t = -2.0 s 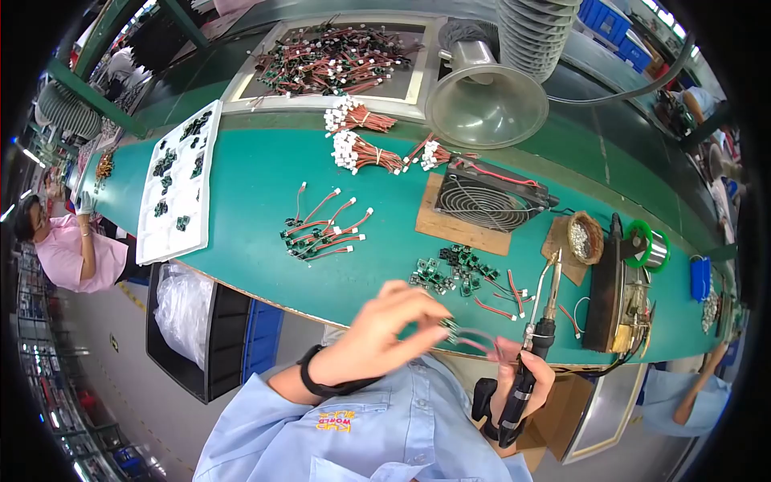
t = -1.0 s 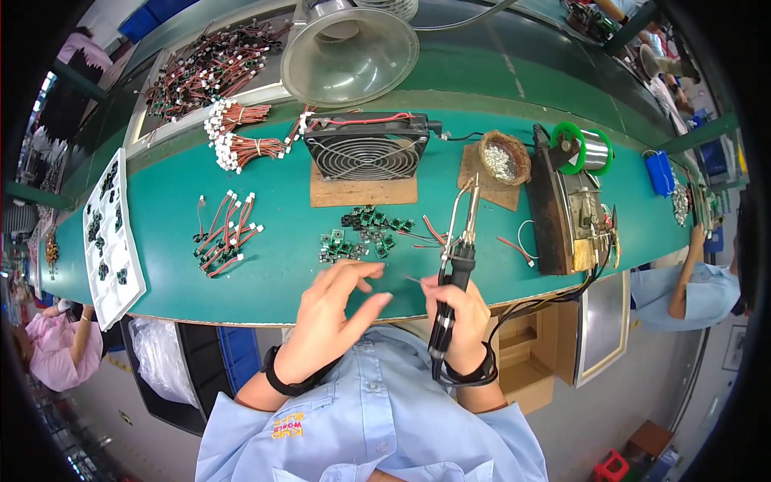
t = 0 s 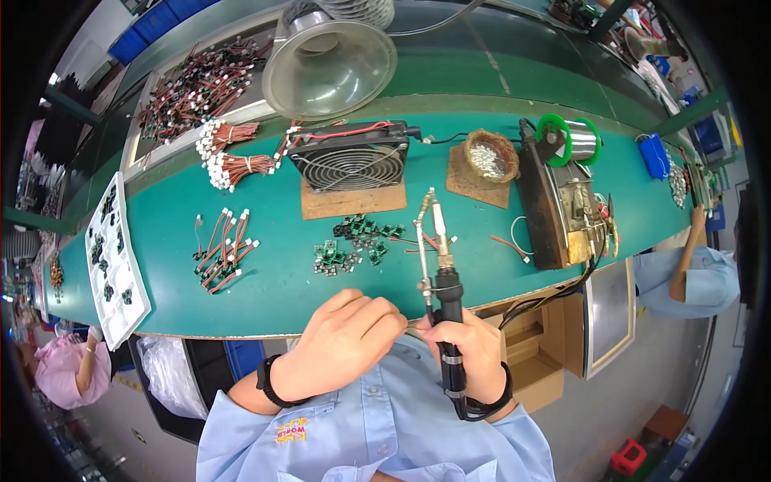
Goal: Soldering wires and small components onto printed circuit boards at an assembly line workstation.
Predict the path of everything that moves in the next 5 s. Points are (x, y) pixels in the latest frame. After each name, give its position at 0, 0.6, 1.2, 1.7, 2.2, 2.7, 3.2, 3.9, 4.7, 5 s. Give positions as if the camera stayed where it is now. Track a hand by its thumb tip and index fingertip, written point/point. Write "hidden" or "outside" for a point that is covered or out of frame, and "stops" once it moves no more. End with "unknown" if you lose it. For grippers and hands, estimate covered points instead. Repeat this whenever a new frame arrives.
black soldering iron with solder feed tube: (448, 296) (456, 295) (487, 270) (477, 273) (440, 272) (422, 270) stops
small green circuit board: hidden hidden (324, 249) (308, 271) (363, 323) (357, 319) (358, 319) stops
red and black wire with white connector: (412, 323) (408, 319) (439, 292) (433, 301) (395, 327) (384, 323) (386, 321) (390, 319) stops
left hand: (389, 333)/(392, 329) (395, 326)/(391, 323) (326, 254)/(324, 242) (313, 283)/(310, 265) (347, 316)/(368, 303) (341, 309)/(364, 299) unknown
right hand: (427, 341)/(427, 325) (417, 325)/(439, 320) (444, 301)/(481, 282) (432, 308)/(471, 282) (384, 328)/(425, 308) (367, 327)/(397, 308) (368, 325)/(397, 306) (374, 325)/(407, 301) stops

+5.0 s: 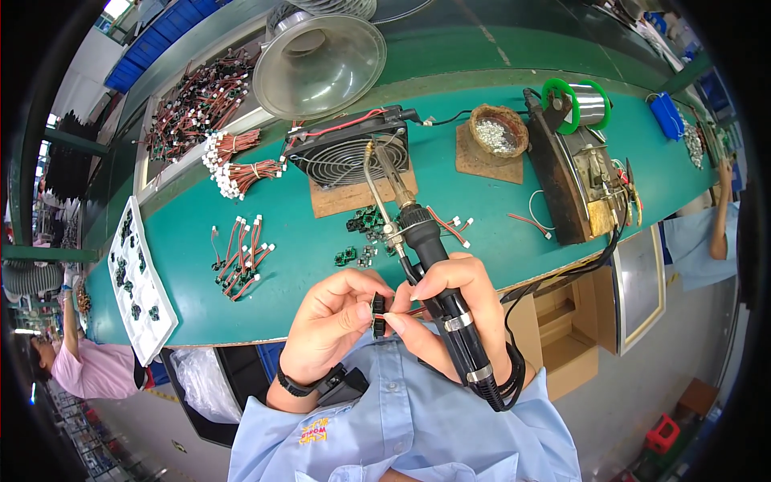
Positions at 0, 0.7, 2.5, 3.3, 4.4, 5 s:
black soldering iron with solder feed tube: (431, 254) (464, 250) (458, 343) (458, 345) (521, 241) (487, 233)
small green circuit board: (378, 315) (391, 313) (368, 276) (367, 277) (347, 295) (342, 284)
red and black wire with white connector: (407, 313) (429, 300) (396, 246) (400, 245) (392, 261) (369, 268)
left hand: (363, 309)/(382, 292) (384, 318)/(378, 299) (369, 281)/(353, 274) (371, 282)/(354, 276) (338, 294)/(328, 282) (336, 286)/(324, 269)
right hand: (393, 317)/(421, 288) (412, 311)/(441, 279) (448, 375)/(459, 347) (447, 382)/(462, 349) (492, 236)/(501, 215) (461, 244)/(469, 232)

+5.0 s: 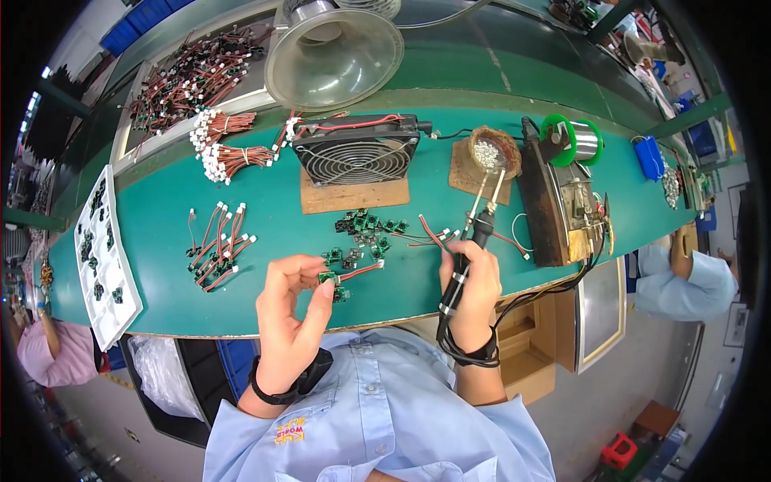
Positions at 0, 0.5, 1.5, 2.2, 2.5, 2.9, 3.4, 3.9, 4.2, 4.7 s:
black soldering iron with solder feed tube: (472, 247) (475, 281) (457, 275) (491, 260) (467, 266) (452, 272) stops
small green circuit board: (333, 284) hidden hidden (387, 285) (383, 299) (385, 306) stops
red and black wire with white connector: (361, 270) hidden hidden (423, 257) (415, 287) (408, 297) stops
red and black wire with white connector: (434, 235) (431, 284) (422, 321) (461, 309) (443, 321) (425, 330) (434, 324) (443, 321) stops
left hand: (326, 286)/(316, 268) (370, 292)/(379, 276) (396, 317)/(403, 310) (386, 298)/(388, 268) (374, 297)/(384, 272) (369, 301)/(397, 281) (367, 299)/(395, 279) (370, 303)/(393, 278) stops
right hand: (445, 255)/(457, 245) (447, 299)/(458, 283) (419, 307)/(439, 298) (437, 303)/(484, 279) (411, 315)/(459, 292) (396, 328)/(441, 314) (396, 326)/(440, 310) stops

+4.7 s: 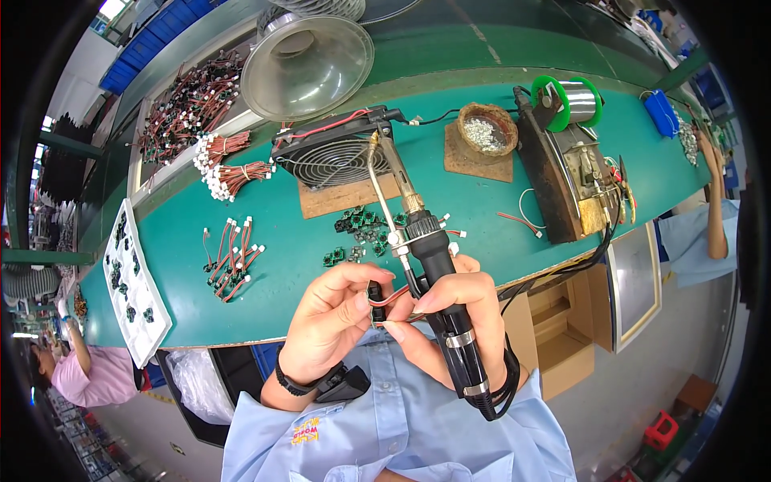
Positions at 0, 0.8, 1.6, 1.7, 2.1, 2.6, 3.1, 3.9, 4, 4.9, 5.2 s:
black soldering iron with solder feed tube: (435, 261) (434, 264) (433, 263) (434, 263) (433, 262) (454, 254) (474, 313) (441, 337) stops
small green circuit board: (376, 302) (373, 304) (374, 304) (373, 304) (374, 303) (367, 303) (337, 267) stops
red and black wire with white connector: (398, 292) (396, 295) (396, 296) (396, 296) (396, 295) (397, 271) (361, 246) (345, 233) stops
red and black wire with white connector: (406, 319) (403, 323) (405, 323) (405, 321) (405, 321) (414, 308) (389, 268) (372, 244) (372, 244) (375, 242) (378, 242)
left hand: (356, 303)/(380, 276) (359, 303)/(377, 275) (358, 303)/(374, 277) (358, 302)/(374, 276) (360, 301)/(374, 275) (360, 303)/(364, 288) (327, 264)/(336, 265) (338, 273)/(329, 269) (339, 273)/(330, 270) (342, 275)/(334, 274) (342, 276)/(330, 276)
right hand: (389, 326)/(416, 301) (389, 324)/(414, 306) (391, 323)/(414, 308) (391, 322)/(416, 307) (392, 324)/(417, 306) (399, 316)/(435, 289) (439, 366)/(484, 311) (431, 372)/(440, 344) (431, 371)/(440, 343) stops

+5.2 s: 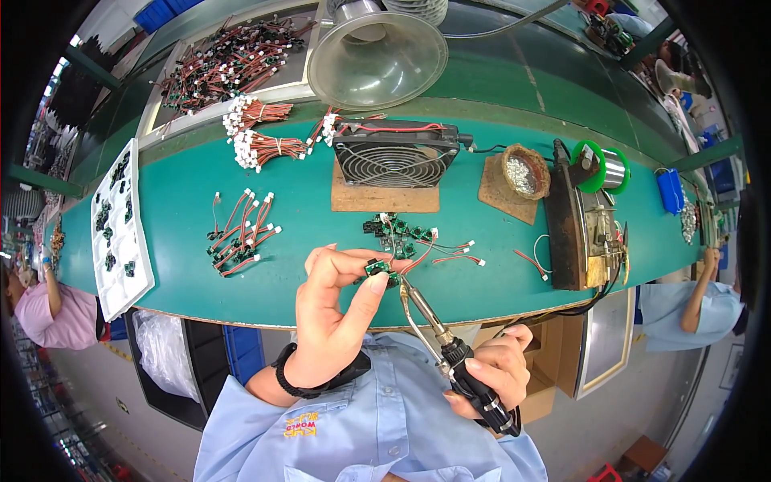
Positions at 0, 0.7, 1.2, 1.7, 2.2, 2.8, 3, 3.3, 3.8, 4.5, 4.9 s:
black soldering iron with solder feed tube: (458, 357) (462, 363) (525, 265) (516, 282) (515, 280) (511, 275) (512, 279) (509, 284) (513, 285) (516, 288) (512, 280)
small green circuit board: (382, 271) (380, 268) (367, 279) (214, 261) hidden hidden hidden hidden hidden hidden hidden
red and black wire with white connector: (393, 240) (393, 242) (398, 258) hidden hidden hidden hidden hidden hidden hidden hidden
red and black wire with white connector: (423, 255) (423, 257) (426, 283) hidden hidden hidden hidden hidden hidden hidden hidden
bunch of wired circuit boards: (240, 235) (240, 235) (240, 235) (240, 235) (246, 228) (214, 189) (185, 80) (213, 55) hidden hidden hidden
small cluster of wired circuit boards: hidden hidden hidden hidden hidden (247, 213) (247, 213) (247, 213) (251, 210) (212, 52) hidden
left hand: (378, 281)/(367, 278) (374, 275)/(367, 273) (357, 277)/(362, 279) (223, 265)/(208, 251) (253, 249)/(243, 201) (204, 213)/(206, 193) (169, 108)/(169, 88) (213, 70)/(209, 51) (254, 236)/(264, 217) (222, 62)/(218, 53) (281, 155)/(280, 143)
right hand: (438, 388)/(462, 363) (444, 393)/(471, 367) (515, 268)/(534, 241) (499, 282)/(521, 263) (500, 285)/(517, 266) (495, 286)/(512, 267) (495, 287)/(512, 270) (492, 287)/(508, 268) (495, 289)/(511, 272) (502, 283)/(520, 268) (499, 282)/(520, 266)

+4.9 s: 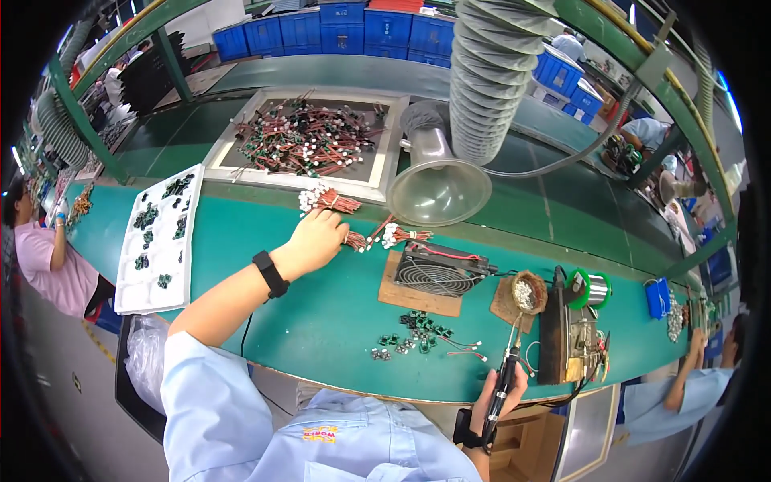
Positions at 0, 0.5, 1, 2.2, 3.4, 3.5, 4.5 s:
black soldering iron with solder feed tube: (507, 371) (555, 346) (585, 319) (575, 314) (566, 323) stops
banded bundle of red wires with white connectors: (342, 236) (326, 247) (327, 323) (385, 360) (433, 371) (432, 372) (484, 358)
left hand: (341, 240)/(342, 230) (321, 251)/(324, 241) (321, 303)/(326, 301) (354, 324)/(369, 320) (412, 321)/(410, 334) (415, 336)/(408, 343) (427, 407)/(441, 349)
right hand: (496, 374)/(514, 363) (546, 389)/(564, 369) (587, 352)/(582, 335) (581, 336)/(565, 315) (416, 377)/(433, 364) (417, 377)/(434, 364) (496, 333)/(476, 341)

